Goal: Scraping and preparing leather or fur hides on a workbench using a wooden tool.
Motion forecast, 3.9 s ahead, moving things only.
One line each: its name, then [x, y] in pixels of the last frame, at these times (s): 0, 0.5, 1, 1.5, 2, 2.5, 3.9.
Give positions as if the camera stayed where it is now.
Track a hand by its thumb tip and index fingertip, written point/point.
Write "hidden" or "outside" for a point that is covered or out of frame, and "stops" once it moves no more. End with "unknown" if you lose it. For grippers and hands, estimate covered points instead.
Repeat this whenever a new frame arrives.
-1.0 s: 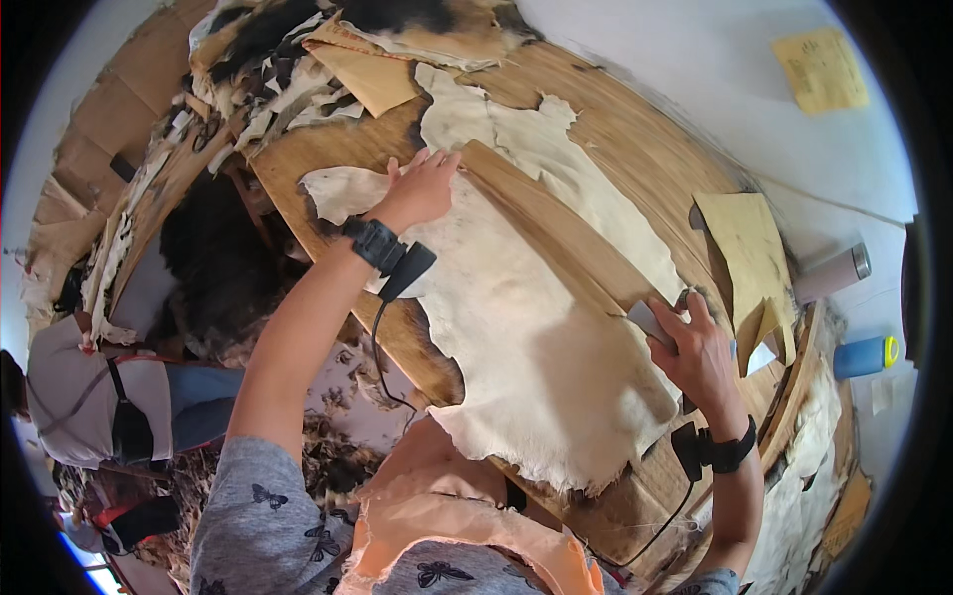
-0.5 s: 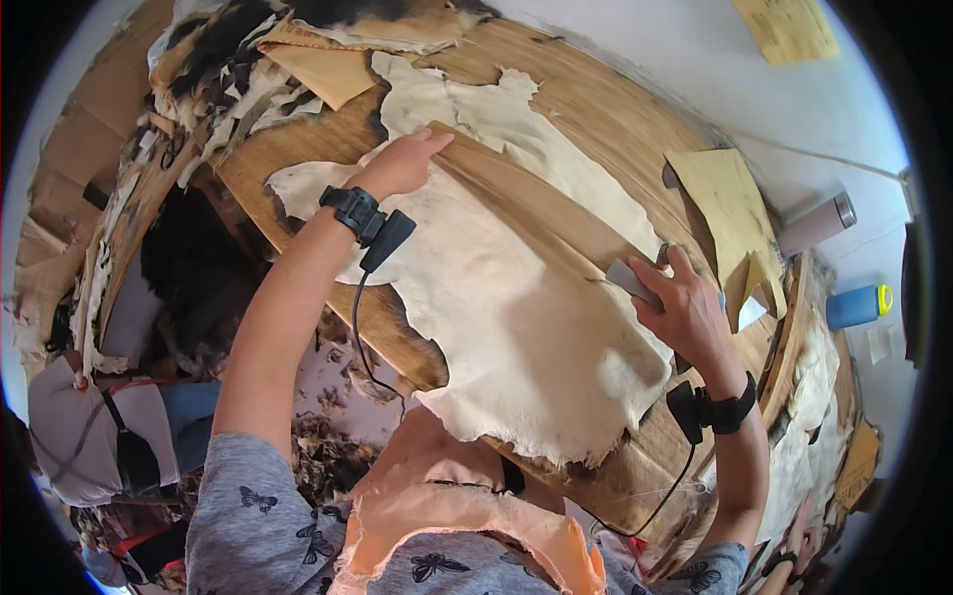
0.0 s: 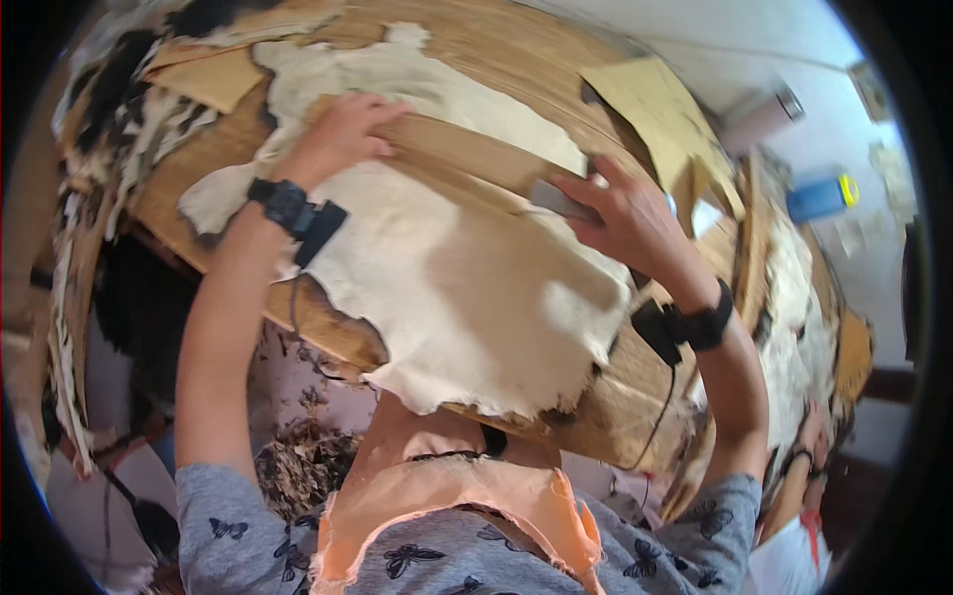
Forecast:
long wooden plank: [457, 150] [522, 179] [516, 196] [508, 194] [487, 188] [485, 183] [495, 199]
metal scraper knife: [566, 202] [642, 228] [652, 270] [643, 283] [642, 291] [641, 288] [755, 296]
left hand: [377, 151]/[403, 108] [371, 147]/[397, 106] [372, 151]/[400, 113] [371, 155]/[401, 115] [382, 149]/[401, 120] [457, 190]/[459, 155] [442, 187]/[452, 153]
right hand: [584, 220]/[564, 182] [635, 246]/[635, 208] [645, 287]/[652, 253] [638, 299]/[646, 257] [636, 305]/[639, 266] [637, 310]/[640, 265] [785, 260]/[768, 243]

